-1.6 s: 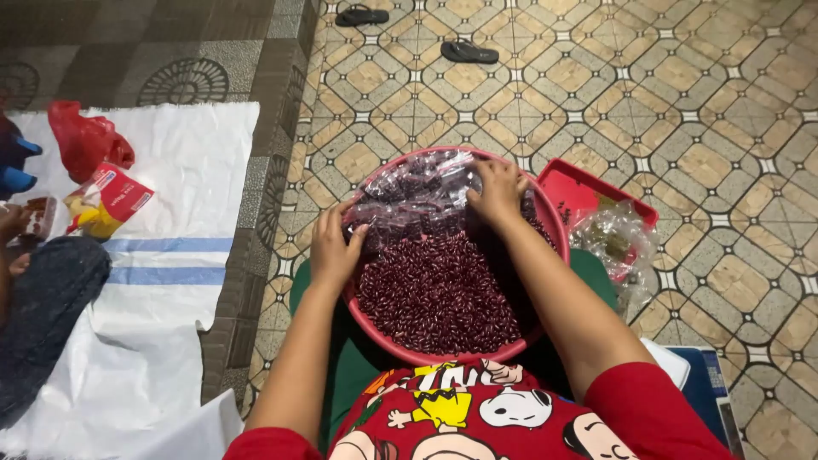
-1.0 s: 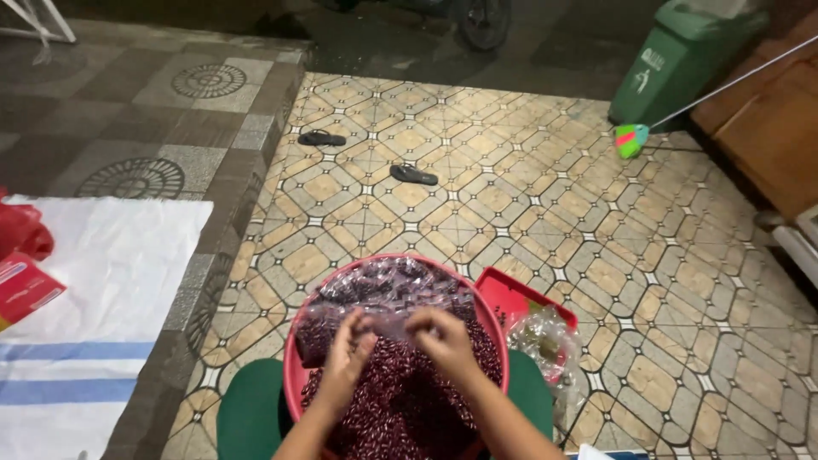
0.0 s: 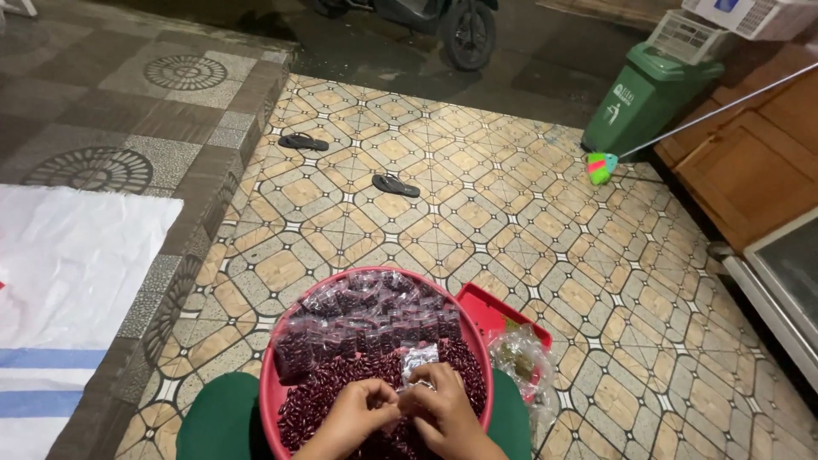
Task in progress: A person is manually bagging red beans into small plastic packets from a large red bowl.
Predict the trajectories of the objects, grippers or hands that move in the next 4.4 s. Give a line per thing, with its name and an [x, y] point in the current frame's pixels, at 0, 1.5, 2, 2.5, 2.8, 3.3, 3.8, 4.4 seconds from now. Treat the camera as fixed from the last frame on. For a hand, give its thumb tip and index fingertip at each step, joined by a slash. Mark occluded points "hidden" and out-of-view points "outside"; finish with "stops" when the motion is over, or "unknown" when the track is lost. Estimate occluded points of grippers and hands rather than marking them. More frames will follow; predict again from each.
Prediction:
small clear plastic packet: [401, 411] [390, 426] [389, 434] [397, 438] [398, 441] [395, 433] [392, 425] [398, 423]
left hand: [403, 411]/[395, 407] [393, 412]/[402, 386] [387, 400]/[398, 386] [413, 420]/[423, 400] [415, 447]/[422, 422] [415, 434]/[418, 413] [410, 427]/[413, 418] [409, 430]/[404, 428]
right hand: [413, 413]/[405, 401] [405, 422]/[403, 419] [405, 447]/[408, 441] [399, 435]/[405, 437] [401, 439]/[403, 442] [403, 438]/[402, 437] [404, 440]/[399, 437] [406, 440]/[406, 440]

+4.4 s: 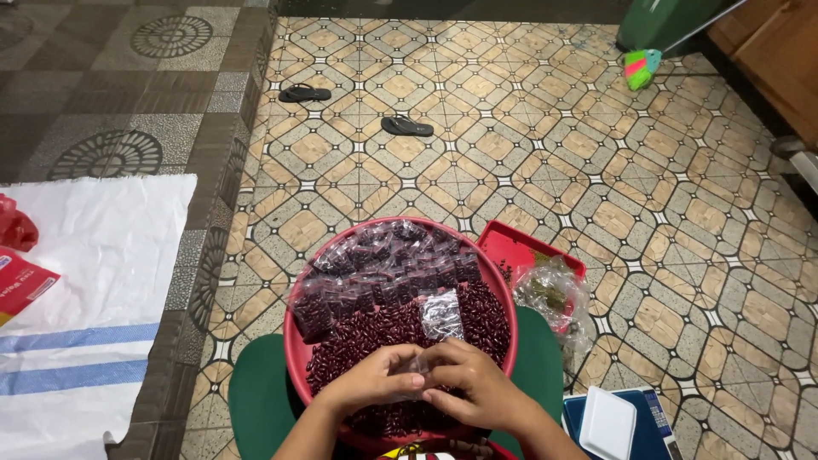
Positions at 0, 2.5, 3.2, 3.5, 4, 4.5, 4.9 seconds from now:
small clear plastic packet: [414, 376] [414, 358] [388, 348] [387, 346] [404, 348] [418, 359] [424, 360]
left hand: [425, 382]/[423, 378] [411, 340]/[432, 327] [380, 328]/[393, 317] [381, 335]/[385, 317] [416, 367]/[408, 335] [435, 381]/[431, 343] [438, 380]/[433, 346]
right hand: [421, 393]/[423, 391] [619, 366]/[583, 359] [417, 383]/[422, 372] [423, 362]/[431, 367] [443, 360]/[439, 354] [436, 353]/[430, 348] [438, 355]/[433, 338]

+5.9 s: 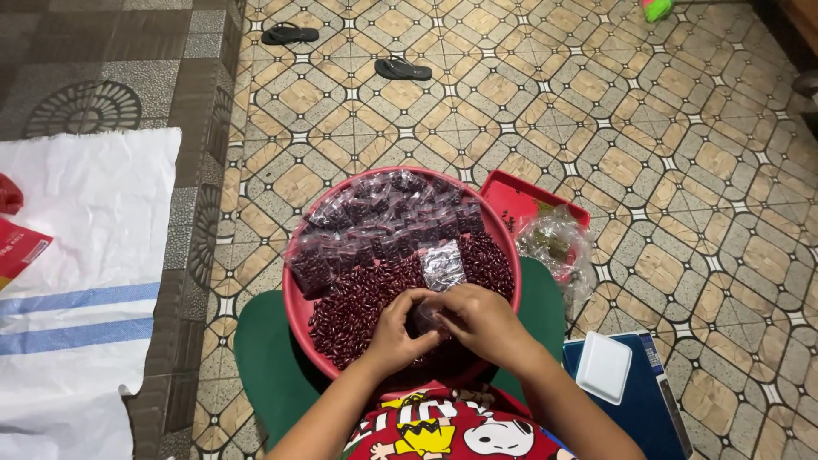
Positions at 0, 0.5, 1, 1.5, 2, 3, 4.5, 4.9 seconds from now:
left hand: [440, 336]/[435, 298] [432, 319]/[421, 291] [448, 348]/[440, 297] [435, 321]/[423, 298] [451, 353]/[439, 300] [455, 348]/[436, 301] stops
right hand: [436, 318]/[431, 305] [457, 316]/[456, 309] [440, 314]/[442, 310] [449, 309]/[451, 308] [438, 309]/[446, 318] [442, 310]/[435, 305] [434, 325]/[429, 318] [430, 324]/[423, 316]

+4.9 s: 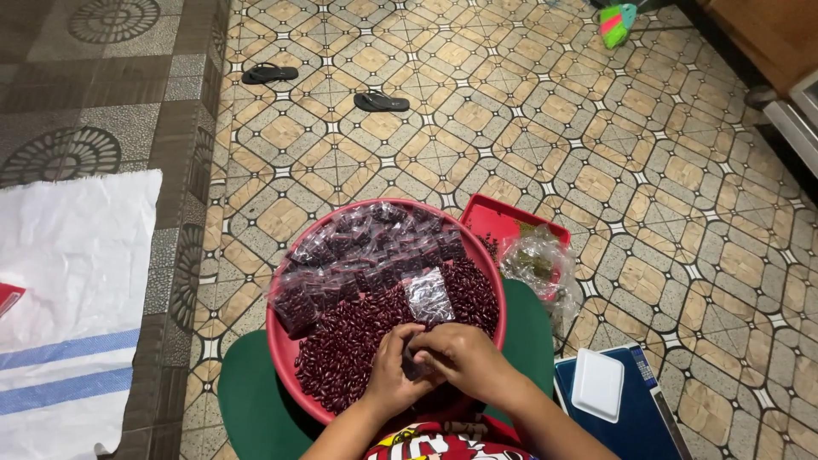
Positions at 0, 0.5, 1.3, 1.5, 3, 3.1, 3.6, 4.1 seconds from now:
right hand: [417, 356]/[410, 348] [416, 355]/[406, 340] [445, 357]/[443, 354] [449, 350]/[443, 351] [420, 350]/[412, 338] [420, 352]/[412, 337] [442, 349]/[440, 343] [433, 331]/[430, 327]

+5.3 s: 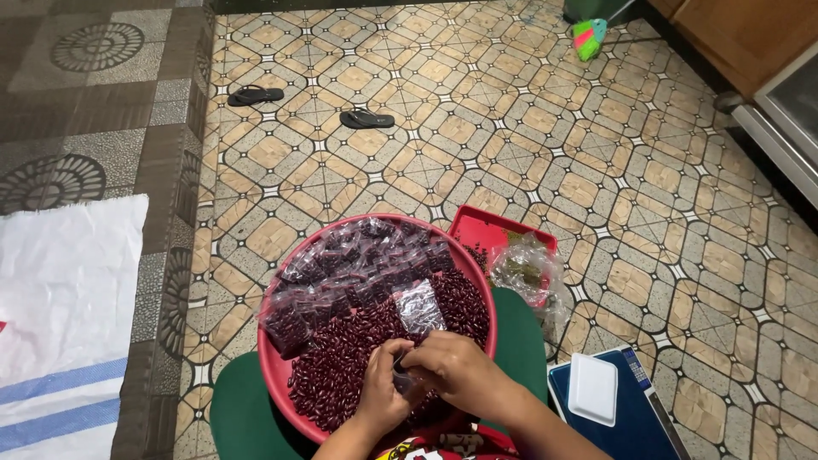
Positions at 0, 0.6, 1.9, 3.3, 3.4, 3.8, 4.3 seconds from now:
right hand: [410, 371]/[406, 366] [408, 369]/[404, 367] [421, 378]/[425, 375] [404, 376]/[398, 366] [405, 377]/[398, 365] [408, 372]/[403, 362] [409, 369]/[401, 356]

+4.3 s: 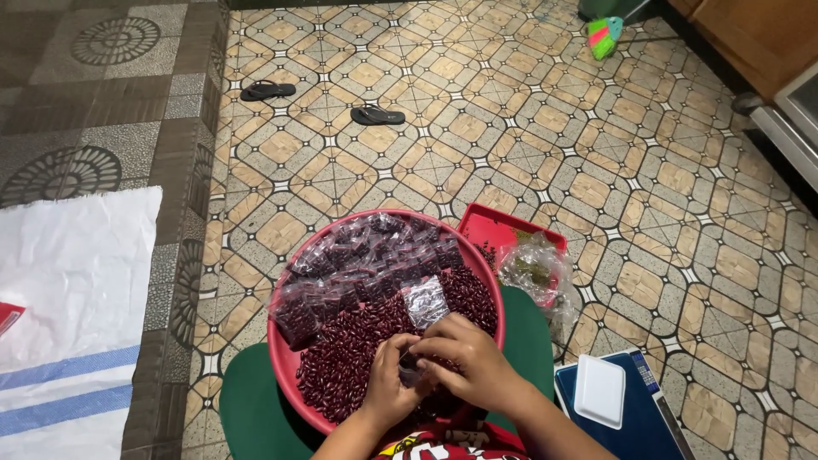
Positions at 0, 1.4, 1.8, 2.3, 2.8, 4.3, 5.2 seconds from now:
right hand: [418, 363]/[410, 349] [432, 370]/[434, 367] [450, 345]/[440, 340] [441, 344]/[435, 337] [425, 367]/[417, 358] [447, 344]/[443, 345] [429, 356]/[426, 348]

